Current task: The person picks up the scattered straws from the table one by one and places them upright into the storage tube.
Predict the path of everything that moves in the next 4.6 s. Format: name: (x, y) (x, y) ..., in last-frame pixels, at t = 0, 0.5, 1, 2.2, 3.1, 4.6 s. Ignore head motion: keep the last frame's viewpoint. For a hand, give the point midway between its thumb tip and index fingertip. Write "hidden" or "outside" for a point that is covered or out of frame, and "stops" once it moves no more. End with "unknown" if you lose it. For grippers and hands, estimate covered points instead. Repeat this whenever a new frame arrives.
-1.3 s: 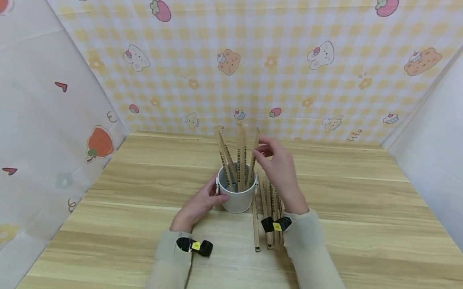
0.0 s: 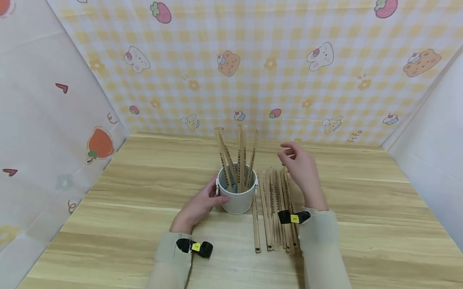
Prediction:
paper-wrapped straw: hidden hidden hidden (290, 206) (294, 203) (302, 150)
right hand: (277, 148) (282, 156) (284, 164) (285, 181) (290, 173) (317, 125)

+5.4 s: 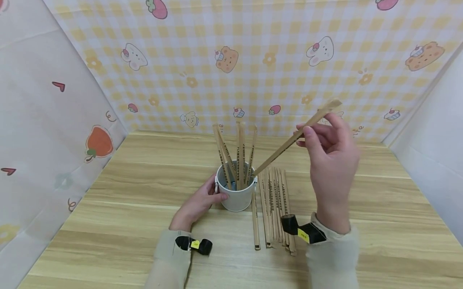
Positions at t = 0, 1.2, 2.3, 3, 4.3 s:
paper-wrapped straw: (297, 137) (256, 155) (248, 157) stops
right hand: (308, 119) (260, 137) (248, 146) (277, 143) (282, 171)

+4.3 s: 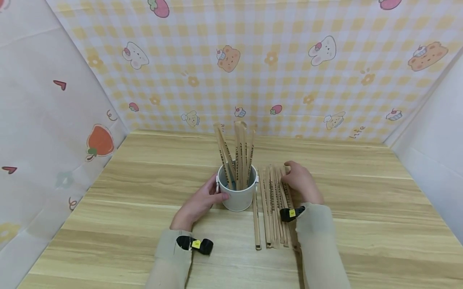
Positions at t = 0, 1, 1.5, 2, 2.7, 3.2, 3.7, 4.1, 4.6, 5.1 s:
paper-wrapped straw: (289, 205) (294, 204) (294, 191) (292, 169) (299, 150) (306, 139) (287, 141) (267, 150) (258, 157) (255, 157)
right hand: (283, 171) (289, 170) (288, 162) (289, 145) (310, 124) (325, 119) (298, 122) (274, 129) (260, 137) (255, 141)

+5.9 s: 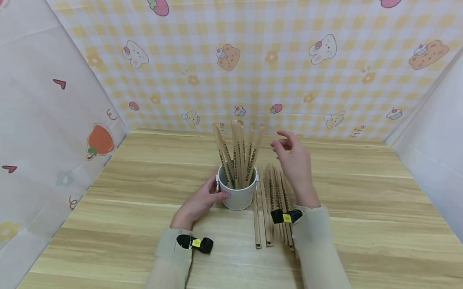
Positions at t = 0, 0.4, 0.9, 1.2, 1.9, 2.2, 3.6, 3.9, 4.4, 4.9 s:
paper-wrapped straw: hidden hidden hidden (289, 213) (288, 213) (288, 212) (293, 160) (304, 150) (296, 144) (270, 151)
right hand: (273, 136) (279, 148) (281, 167) (280, 171) (280, 174) (281, 172) (316, 120) (339, 117) (329, 116) (288, 123)

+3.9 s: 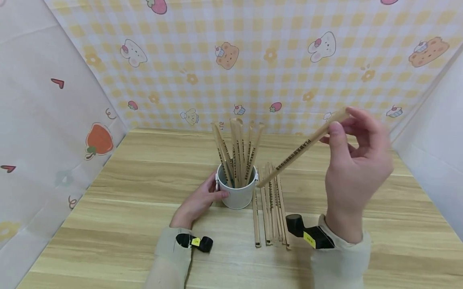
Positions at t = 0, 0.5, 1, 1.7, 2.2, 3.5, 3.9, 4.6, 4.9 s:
paper-wrapped straw: (302, 149) (295, 142) (269, 150) (258, 156) stops
right hand: (338, 115) (328, 114) (287, 121) (268, 131) (265, 132) (275, 164) (273, 167) (277, 171) (277, 172)

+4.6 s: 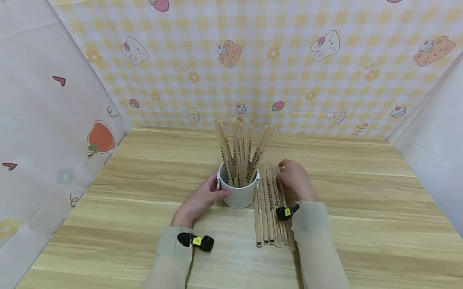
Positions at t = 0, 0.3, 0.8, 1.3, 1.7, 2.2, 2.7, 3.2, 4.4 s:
paper-wrapped straw: (286, 206) (286, 206) (287, 200) (288, 180) (288, 168) (292, 149) (299, 139) (283, 143) (254, 157)
right hand: (279, 170) (278, 171) (282, 163) (285, 148) (290, 136) (309, 119) (328, 115) (306, 117) (261, 134)

